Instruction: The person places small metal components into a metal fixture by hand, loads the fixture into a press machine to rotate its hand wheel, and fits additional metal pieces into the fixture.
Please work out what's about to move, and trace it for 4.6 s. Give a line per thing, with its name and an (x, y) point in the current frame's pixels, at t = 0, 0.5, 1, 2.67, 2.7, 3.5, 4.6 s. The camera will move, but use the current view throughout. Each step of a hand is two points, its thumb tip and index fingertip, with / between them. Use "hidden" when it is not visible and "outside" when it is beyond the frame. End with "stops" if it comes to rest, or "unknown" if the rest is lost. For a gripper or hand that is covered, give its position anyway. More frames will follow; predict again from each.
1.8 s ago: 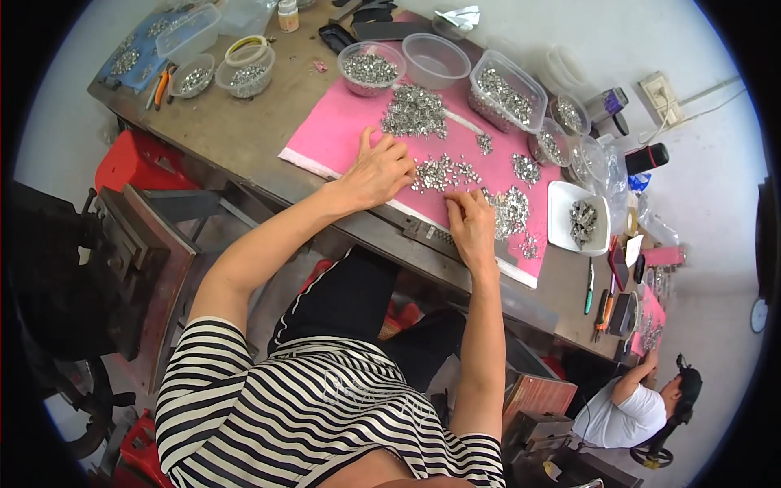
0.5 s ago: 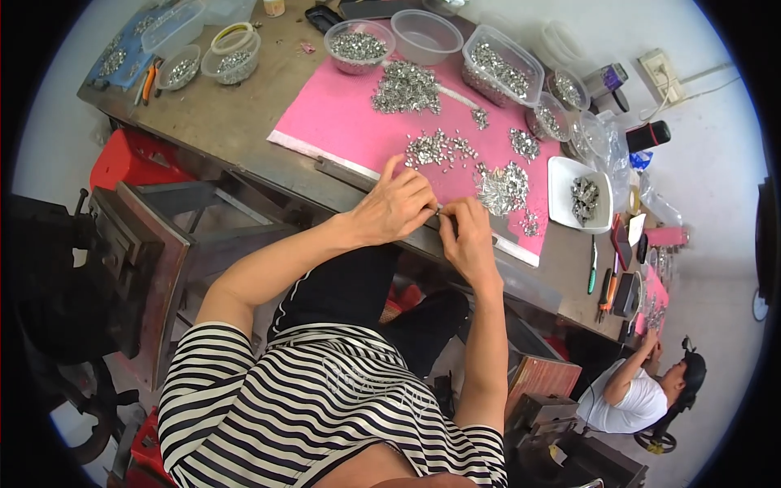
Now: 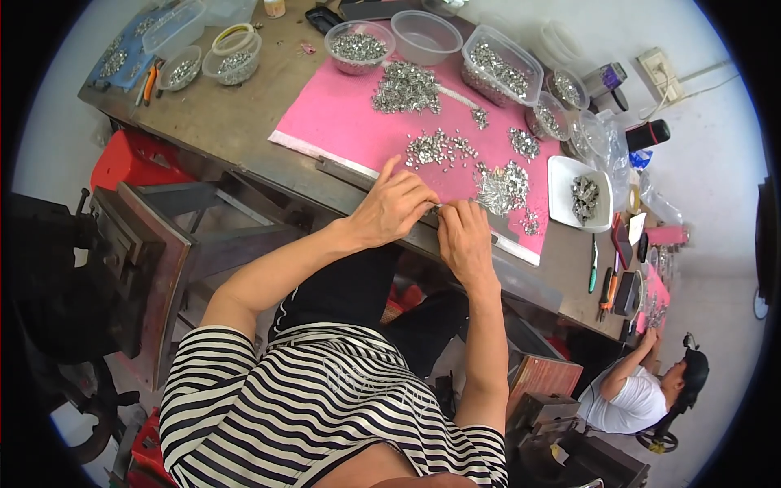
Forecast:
left hand: (427, 206)/(430, 200) (426, 202)/(428, 182) (405, 165)/(402, 159) (399, 163)/(400, 161) (399, 164)/(400, 161) (412, 174)/(412, 169) (410, 173)/(408, 170)
right hand: (444, 218)/(444, 211) (448, 185)/(448, 180) (445, 178)/(443, 172) (446, 220)/(449, 215) (446, 220)/(449, 215) (440, 182)/(444, 182) (453, 222)/(456, 217)

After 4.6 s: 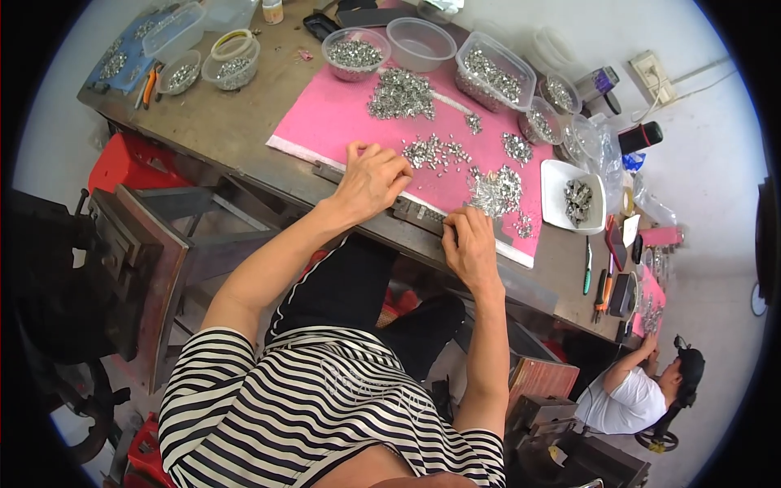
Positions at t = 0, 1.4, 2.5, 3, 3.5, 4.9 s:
slotted metal fixture: (423, 217) (423, 217) (457, 235) stops
left hand: (405, 177)/(403, 174) (417, 191)/(414, 187) (444, 229)/(448, 222) stops
right hand: (448, 226)/(450, 221) (452, 228)/(454, 222) (479, 231)/(482, 226) (478, 230)/(481, 225) unknown

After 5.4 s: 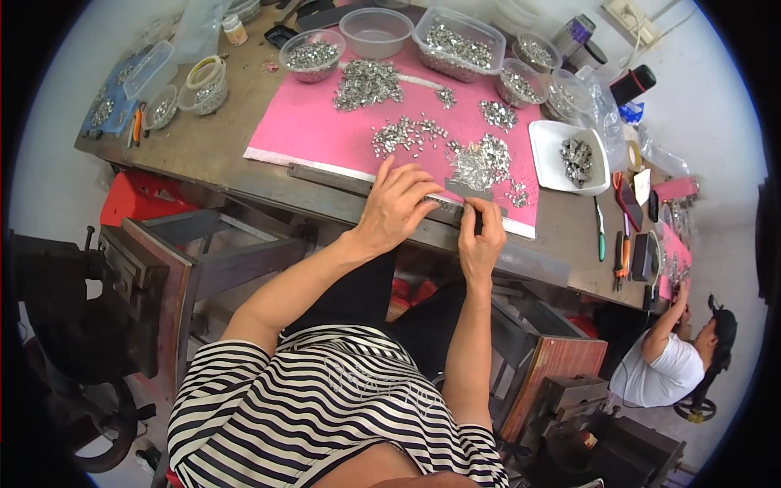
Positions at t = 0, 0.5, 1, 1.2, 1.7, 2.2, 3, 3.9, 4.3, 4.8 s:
slotted metal fixture: (447, 212) (415, 203) (401, 201) (401, 201) (401, 201) (401, 201) (401, 201) (401, 201) (412, 205) (422, 205)
left hand: (432, 203)/(435, 185) (372, 179)/(376, 157) (410, 153)/(409, 142) (409, 157)/(406, 147) (411, 155)/(405, 149) (408, 147)/(406, 143) (410, 151)/(407, 146) (410, 163)/(408, 159) (412, 199)/(410, 190) (414, 181)/(421, 163)
right hand: (468, 206)/(469, 201) (469, 200)/(470, 195) (421, 158)/(427, 156) (435, 177)/(437, 176) (427, 196)/(427, 192) (427, 148)/(433, 149) (430, 180)/(432, 179) (434, 160)/(438, 157) (436, 202)/(440, 196) (447, 194)/(445, 187)

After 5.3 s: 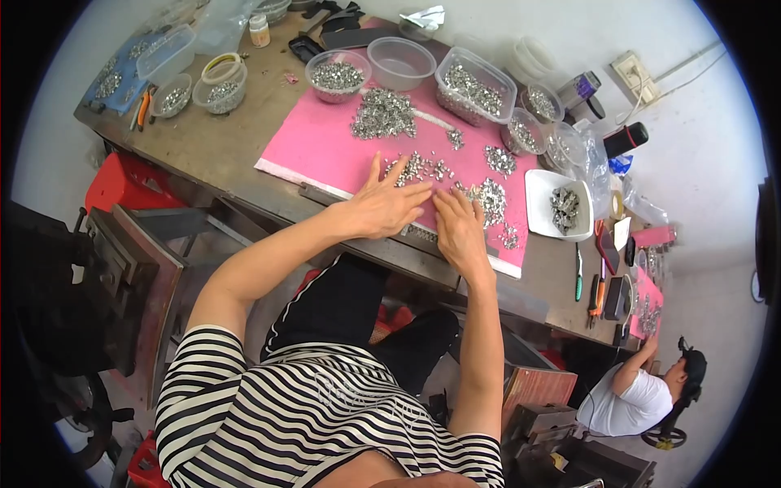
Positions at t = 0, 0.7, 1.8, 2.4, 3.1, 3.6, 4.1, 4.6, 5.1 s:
slotted metal fixture: (422, 237) (422, 237) (422, 239) (424, 237) (424, 237) (424, 237) (424, 237) (434, 244) (439, 244)
left hand: (417, 212)/(427, 187) (421, 193)/(424, 187) (413, 228)/(410, 215) (412, 225)/(411, 207) (420, 187)/(414, 179) (413, 184)/(412, 178) (437, 241)/(435, 235) (428, 233)/(428, 225) (425, 231)/(424, 221)
right hand: (440, 216)/(437, 196) (432, 203)/(438, 201) (442, 237)/(443, 231) (442, 179)/(446, 178) (444, 240)/(448, 237) (457, 196)/(456, 190) (458, 213)/(462, 211) (447, 246)/(450, 241) (447, 188)/(450, 185)

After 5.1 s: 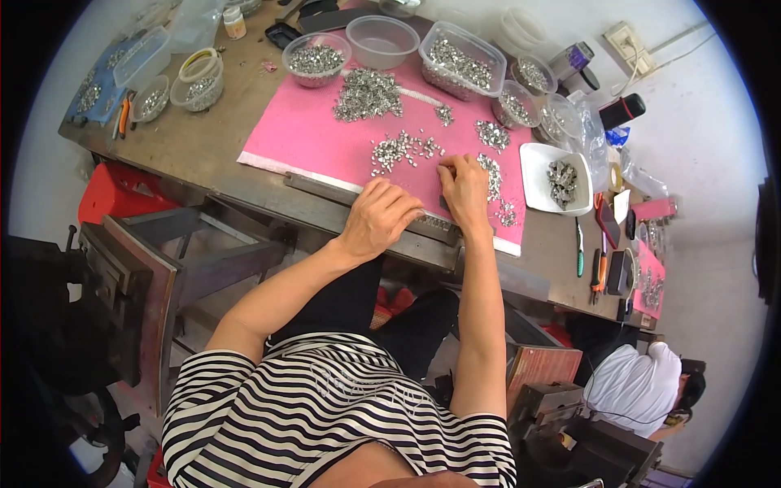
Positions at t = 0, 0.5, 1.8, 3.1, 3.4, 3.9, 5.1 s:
slotted metal fixture: (433, 226) (430, 225) (456, 237) (436, 234) (435, 229) (431, 229) (420, 227)
long dark metal bar: (326, 190) (326, 190) (436, 235) (425, 239) (367, 207) (364, 207) (398, 221)
left hand: (419, 213)/(417, 203) (419, 214)/(417, 204) (431, 250)/(443, 228) (413, 234)/(430, 215) (414, 230)/(432, 209) (416, 233)/(432, 209) (446, 125)/(446, 118)
right hand: (440, 167)/(443, 164) (449, 225)/(454, 222) (473, 227)/(477, 224) (496, 155)/(498, 156) (457, 223)/(458, 217) (444, 230)/(447, 224) (456, 231)/(456, 224)

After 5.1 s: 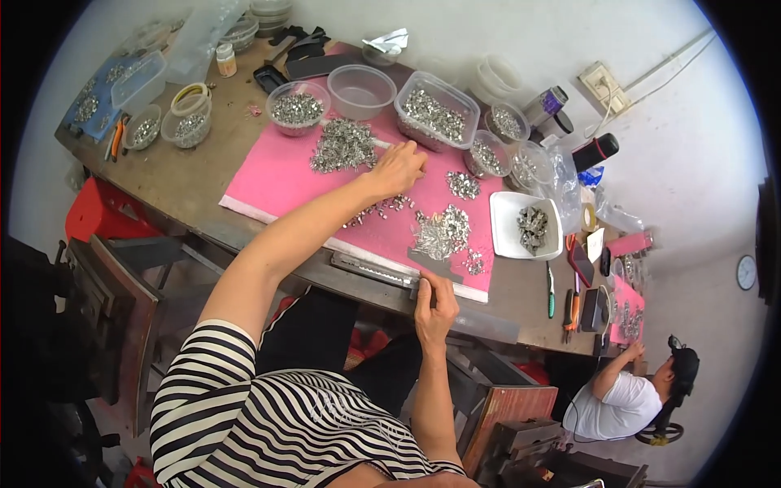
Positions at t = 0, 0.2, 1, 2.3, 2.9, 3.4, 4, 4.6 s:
slotted metal fixture: (390, 276) (390, 275) (392, 273) (391, 271) (397, 274) (407, 277) (405, 276) (384, 271)
left hand: (420, 174)/(420, 168) (421, 173)/(419, 169) (388, 239)/(395, 234) (388, 242)/(387, 240) (388, 265)/(389, 262) (395, 273)/(394, 268) (398, 280)/(395, 270) (420, 174)/(422, 171)
right hand: (425, 279)/(425, 272) (425, 279)/(425, 272) (425, 262)/(424, 256) (406, 249)/(408, 247) (408, 276)/(411, 273) (420, 276)/(420, 272) stops

